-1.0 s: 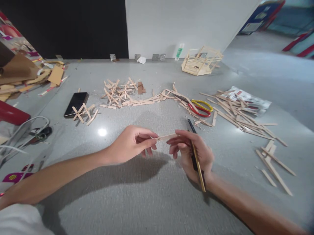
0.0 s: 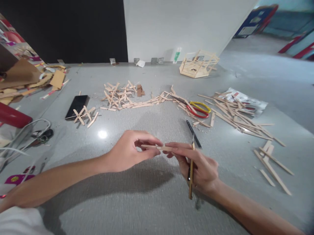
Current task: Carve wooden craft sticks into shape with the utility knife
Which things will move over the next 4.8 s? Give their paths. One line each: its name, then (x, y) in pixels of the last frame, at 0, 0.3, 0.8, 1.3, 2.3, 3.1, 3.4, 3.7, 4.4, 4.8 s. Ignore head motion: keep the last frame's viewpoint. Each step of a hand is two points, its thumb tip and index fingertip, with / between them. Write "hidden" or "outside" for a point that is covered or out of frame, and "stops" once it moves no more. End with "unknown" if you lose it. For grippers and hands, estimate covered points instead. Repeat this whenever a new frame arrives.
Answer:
yellow utility knife: (191, 170) (183, 183) (174, 167) (159, 153) stops
notched wooden craft stick: (158, 148) (155, 145) (153, 137) (156, 141) (156, 137) (175, 115) (178, 117) (173, 122) (160, 137) (156, 142)
wooden craft stick: hidden hidden hidden hidden (137, 116) (155, 113) (165, 126) (164, 131) (160, 143) hidden
left hand: (160, 151)/(163, 148) (162, 144)/(160, 152) (149, 127)/(148, 137) (155, 140)/(158, 145) (140, 113)/(139, 116) (149, 120)/(148, 122) (154, 133)/(151, 135) (152, 136)/(150, 139) (158, 143)/(157, 147) (153, 144)/(154, 148)
right hand: (176, 153)/(170, 151) (168, 163)/(161, 159) (164, 152)/(158, 148) (162, 144)/(156, 142) (162, 142)/(159, 146) (180, 124)/(177, 122) (185, 125)/(182, 128) (181, 129)/(178, 132) (168, 142)/(163, 146) (167, 145)/(164, 149)

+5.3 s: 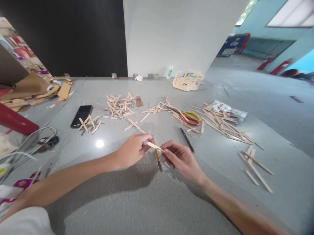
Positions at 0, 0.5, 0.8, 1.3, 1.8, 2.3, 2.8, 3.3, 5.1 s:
notched wooden craft stick: (155, 147) (153, 146) (154, 148) (155, 147) (157, 142) (152, 146) (153, 148) (149, 150) (149, 151)
left hand: (150, 146)/(151, 149) (147, 145)/(148, 146) (145, 147)/(147, 149) (147, 147)/(149, 150) (140, 124)/(142, 124) (146, 112)/(145, 110) (148, 107)/(148, 108) (151, 119)/(150, 119) (92, 115)/(77, 106)
right hand: (163, 148)/(161, 152) (160, 148)/(158, 152) (161, 150)/(158, 153) (162, 150)/(160, 153) (166, 145)/(163, 148) (161, 147)/(159, 150) (160, 149)/(157, 153) (158, 150)/(155, 154) (158, 152)/(156, 155)

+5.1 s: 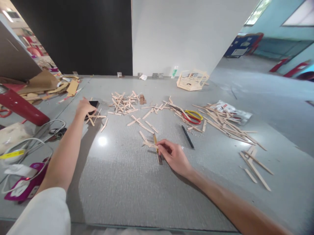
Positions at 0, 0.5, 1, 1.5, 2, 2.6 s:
crossed wooden craft sticks: (99, 116) (99, 116) (99, 116) (107, 124) hidden hidden
left hand: (98, 110)/(84, 101) (99, 106)/(80, 97) (109, 109)/(99, 107) (110, 127)/(114, 119) (121, 121)/(118, 119) (121, 111)/(127, 110)

